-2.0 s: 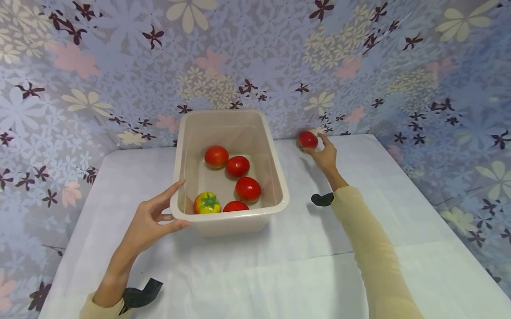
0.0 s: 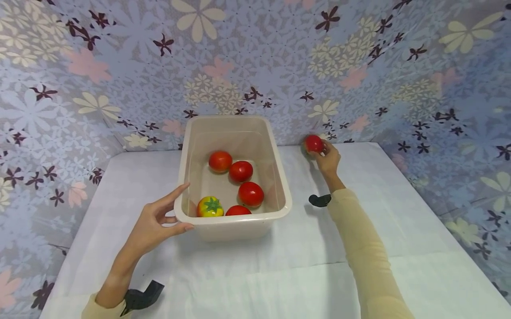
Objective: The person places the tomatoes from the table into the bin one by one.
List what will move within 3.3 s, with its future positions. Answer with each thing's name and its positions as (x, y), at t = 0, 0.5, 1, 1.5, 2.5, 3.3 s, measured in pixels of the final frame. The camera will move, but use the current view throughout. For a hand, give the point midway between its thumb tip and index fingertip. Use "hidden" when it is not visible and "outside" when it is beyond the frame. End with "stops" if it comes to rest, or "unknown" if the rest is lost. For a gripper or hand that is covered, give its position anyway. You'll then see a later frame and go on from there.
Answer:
red tomato: (313, 145) (311, 135) (307, 128) (294, 129) (256, 151) (248, 164)
right hand: (321, 146) (321, 137) (318, 131) (306, 132) (271, 153) (262, 159)

